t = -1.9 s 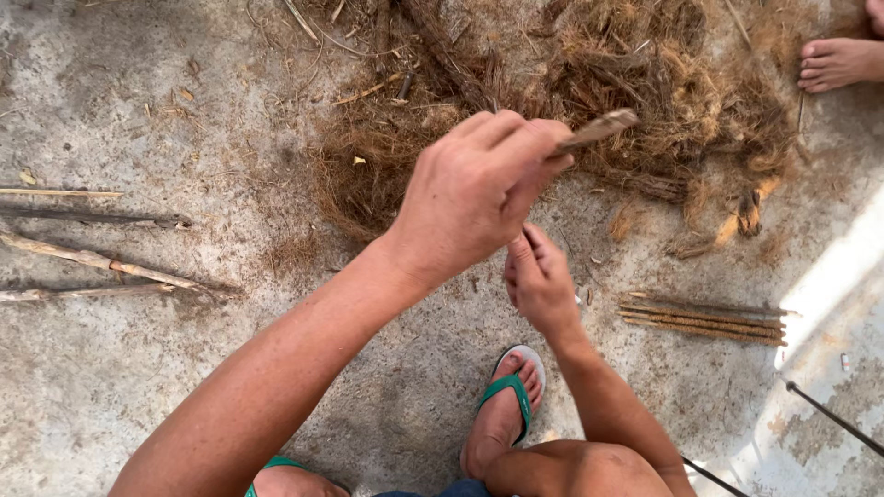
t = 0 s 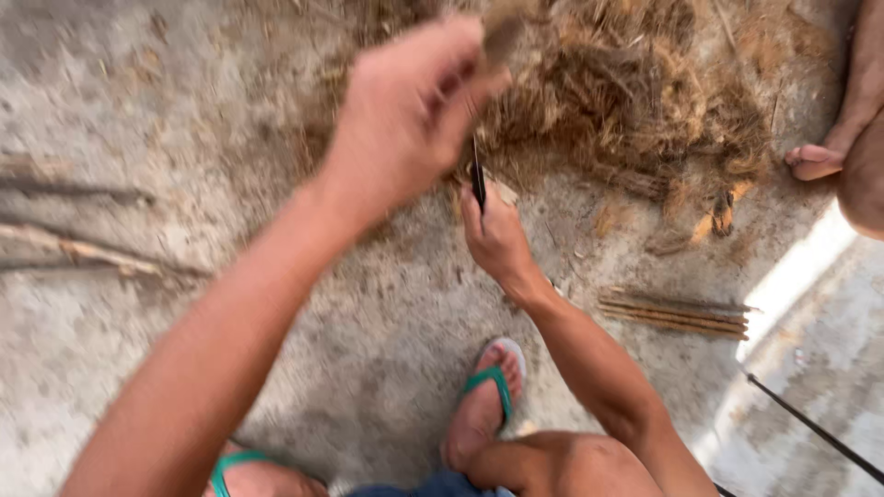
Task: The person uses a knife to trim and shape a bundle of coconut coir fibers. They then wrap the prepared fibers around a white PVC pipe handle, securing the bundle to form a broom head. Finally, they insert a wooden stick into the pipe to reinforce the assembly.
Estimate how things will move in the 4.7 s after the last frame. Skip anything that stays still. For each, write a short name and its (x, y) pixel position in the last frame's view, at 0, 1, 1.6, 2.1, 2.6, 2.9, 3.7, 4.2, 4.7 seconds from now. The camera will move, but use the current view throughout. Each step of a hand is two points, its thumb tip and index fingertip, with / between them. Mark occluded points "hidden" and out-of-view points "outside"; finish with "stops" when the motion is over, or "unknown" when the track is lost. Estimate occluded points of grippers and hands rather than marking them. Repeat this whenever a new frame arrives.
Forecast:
flat bamboo strip: (490, 62) (472, 69) (449, 123) (485, 153) (515, 209) (499, 189) (462, 103) (407, 38) (387, 58)
black-handled knife: (477, 166) hidden (459, 193) (478, 253) (495, 207) (520, 222) (486, 180) (450, 184) (434, 173)
left hand: (501, 75)/(499, 62) (517, 69)/(492, 103) (514, 83)/(495, 147) (552, 115)/(514, 168) (586, 170)/(536, 205) (578, 159)/(538, 192) (543, 100)/(511, 135) outside/(477, 74) outside/(423, 56)
right hand: (467, 191)/(467, 198) (464, 185)/(448, 196) (448, 195)/(446, 188) (480, 212)/(458, 224) (514, 230)/(501, 247) (541, 277)/(528, 212) (453, 246)/(477, 203) (455, 243)/(461, 234) (438, 210)/(445, 200)

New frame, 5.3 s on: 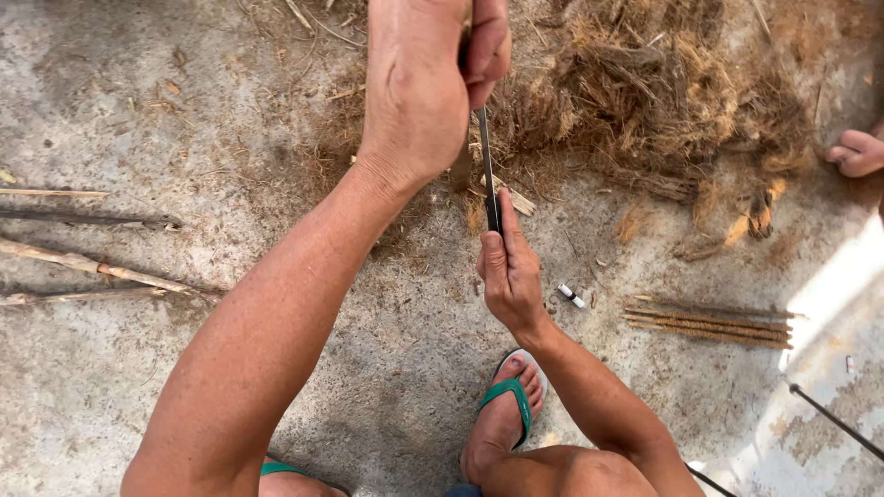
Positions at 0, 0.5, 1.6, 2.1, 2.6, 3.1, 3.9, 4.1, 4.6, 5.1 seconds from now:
flat bamboo strip: (467, 62) hidden (590, 213) (621, 266) (608, 222) (578, 169) (456, 73) (452, 81) (405, 75) (256, 101)
black-handled knife: (486, 166) (659, 139) (527, 160) (553, 208) (567, 184) (514, 146) (490, 89) (549, 109) (480, 97) (609, 141)
left hand: outside/(469, 63) outside/(516, 20) (787, 259)/(711, 239) (857, 358)/(757, 340) (822, 295)/(773, 273) (765, 180)/(758, 157) outside outside outside/(423, 21) outside
right hand: (488, 239)/(504, 193) (644, 251)/(618, 224) (552, 227)/(534, 209) (549, 236)/(567, 254) (514, 212)/(526, 214) (567, 211)/(570, 216) (479, 135)/(474, 126) (504, 147)/(503, 143) (443, 155)/(454, 126) (549, 149)/(549, 132)

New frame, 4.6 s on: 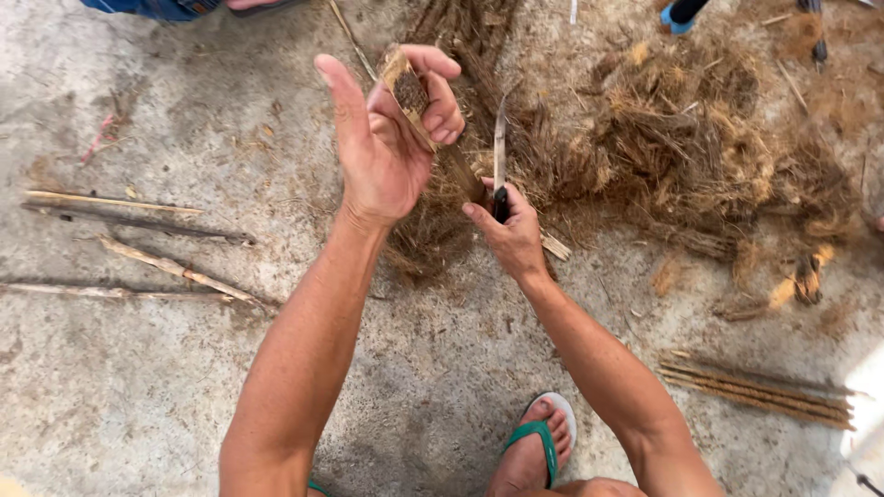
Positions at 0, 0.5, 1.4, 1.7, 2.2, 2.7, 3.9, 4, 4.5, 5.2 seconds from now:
flat bamboo strip: (435, 135) (318, 156) (448, 178) (486, 67) (405, 103) (343, 143) (401, 227) (402, 219) (385, 202) (390, 207)
black-handled knife: (500, 159) (616, 195) (760, 123) outside outside (547, 64) (391, 122) (407, 121) (455, 75) (374, 155)
left hand: (322, 69)/(446, 90) outside/(90, 141) (234, 221)/(207, 218) (294, 159)/(319, 185) (406, 175)/(389, 109) (357, 158)/(350, 124) (415, 228)/(406, 204) (411, 224)/(401, 200) (394, 214)/(380, 192) (404, 217)/(385, 194)
right hand: (467, 206)/(478, 183) (561, 201)/(562, 188) (633, 142)/(608, 137) outside (464, 25)/(449, 37) (493, 64)/(502, 95) (414, 237)/(422, 185) (413, 230)/(417, 188) (474, 170)/(454, 124) (434, 229)/(429, 194)

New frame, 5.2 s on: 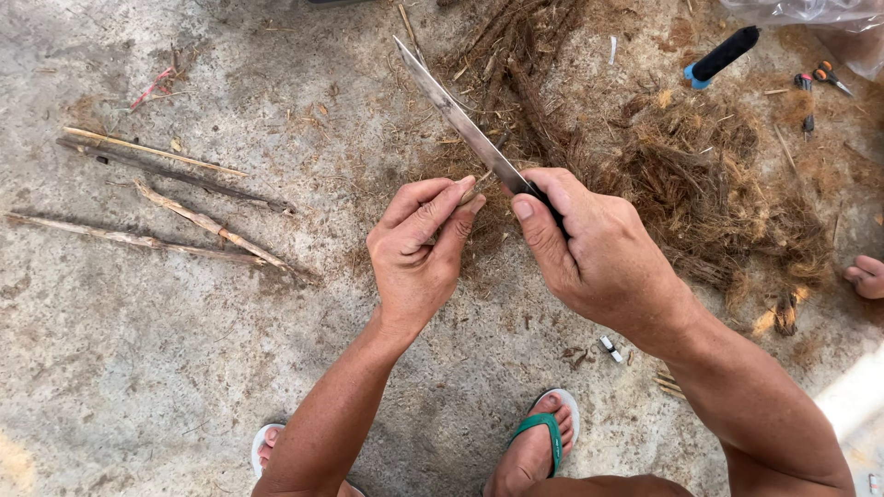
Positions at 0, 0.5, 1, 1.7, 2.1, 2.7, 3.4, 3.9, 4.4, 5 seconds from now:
flat bamboo strip: (467, 193) (471, 194) (478, 189) (471, 201) (448, 210) (471, 257) (496, 308) (455, 324) (422, 268) (606, 248)
black-handled knife: (477, 138) (470, 137) (468, 131) (469, 147) (491, 191) (498, 222) (482, 233) (564, 235) (533, 290) (674, 300)
left hand: (474, 206)/(469, 178) (471, 206)/(468, 180) (474, 206)/(468, 179) (456, 206)/(447, 167) unknown
right hand: (519, 209)/(514, 181) (517, 204)/(526, 210) (513, 207)/(513, 208) (512, 216)/(539, 210) (493, 218)/(528, 222) (489, 239)/(521, 237) (504, 271)/(518, 281) (586, 298)/(585, 310) (521, 341)/(524, 320) (628, 318)/(628, 308)

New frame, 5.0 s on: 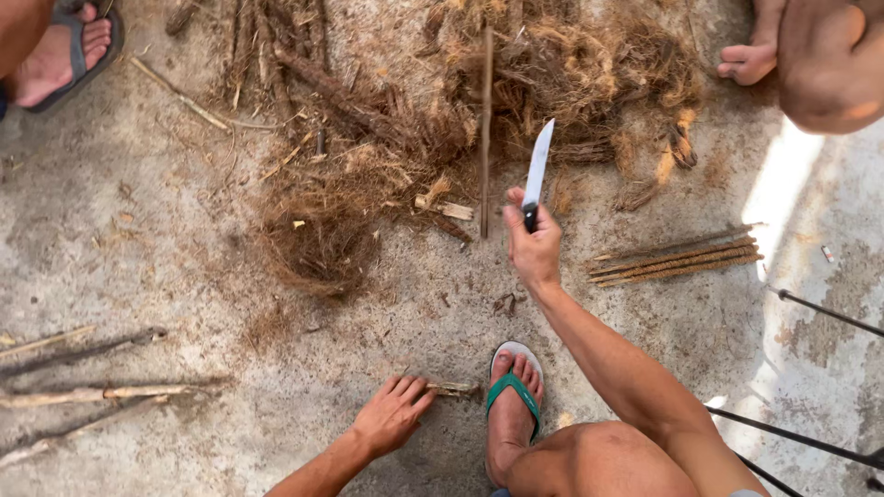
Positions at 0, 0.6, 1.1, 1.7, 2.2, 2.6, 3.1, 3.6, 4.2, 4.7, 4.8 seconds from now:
flat bamboo strip: (486, 131) (485, 125) (485, 125) (485, 125) (475, 106) (504, 111) (695, 197) (676, 208) stops
black-handled knife: (537, 173) (412, 331) (541, 168) (443, 162) (485, 151) (517, 159) (696, 205) (589, 180) (400, 196) (327, 93) (281, 101)
short split wood piece: (449, 389) (417, 366) (454, 276) (494, 177) (462, 202) (468, 227) (612, 223) (610, 204) stops
left hand: (411, 415)/(431, 391) (416, 374)/(413, 362) (403, 311)/(391, 290) (384, 253)/(364, 220) (398, 235)/(381, 206) (404, 238)/(385, 209) (402, 256)/(383, 225) (395, 263)/(374, 234) (355, 242)/(327, 223) (352, 245)/(324, 230) (351, 244)/(325, 230)
right hand: (504, 215)/(504, 202) (425, 351)/(430, 337) (514, 203)/(515, 197) (444, 182)/(454, 187) (458, 162)/(482, 162) (476, 176)/(497, 186) (642, 193)/(648, 213) (554, 196)/(564, 214) (427, 211)/(426, 197) (334, 104)/(342, 113) (296, 94)/(301, 88)

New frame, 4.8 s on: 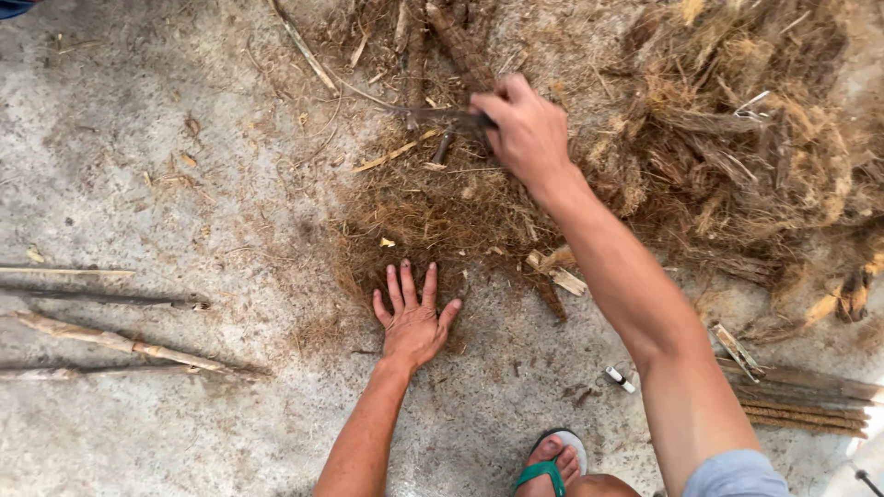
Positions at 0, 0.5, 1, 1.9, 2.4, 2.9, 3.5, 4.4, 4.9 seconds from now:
black-handled knife: (453, 119) (461, 102) (694, 232) (648, 186) (508, 309) (629, 340) (612, 377) stops
long fibrous husk strip: (477, 76) (491, 88) (576, 209) (646, 151) (494, 209) (502, 245) (465, 220) (480, 214) (484, 218)
clump of coconut coir fibers: (401, 253) (401, 253) (401, 253) (409, 249) (459, 260) (446, 280) (436, 263) (459, 230) (460, 249)
left hand: (457, 303)/(431, 265) (459, 308)/(432, 267) (447, 334)/(416, 283) (398, 286)/(343, 257) (476, 286)/(445, 256) (415, 323)/(370, 305) (452, 308)/(386, 266) (467, 259)/(417, 231) (438, 265)/(446, 252)
right hand: (474, 114)/(481, 103) (493, 112)/(503, 80) (606, 237)/(610, 222) (629, 206)/(672, 180) (512, 293)/(530, 256) (616, 352)/(644, 326) (484, 275)/(493, 225) (483, 286)/(483, 230) (468, 336)/(505, 264)

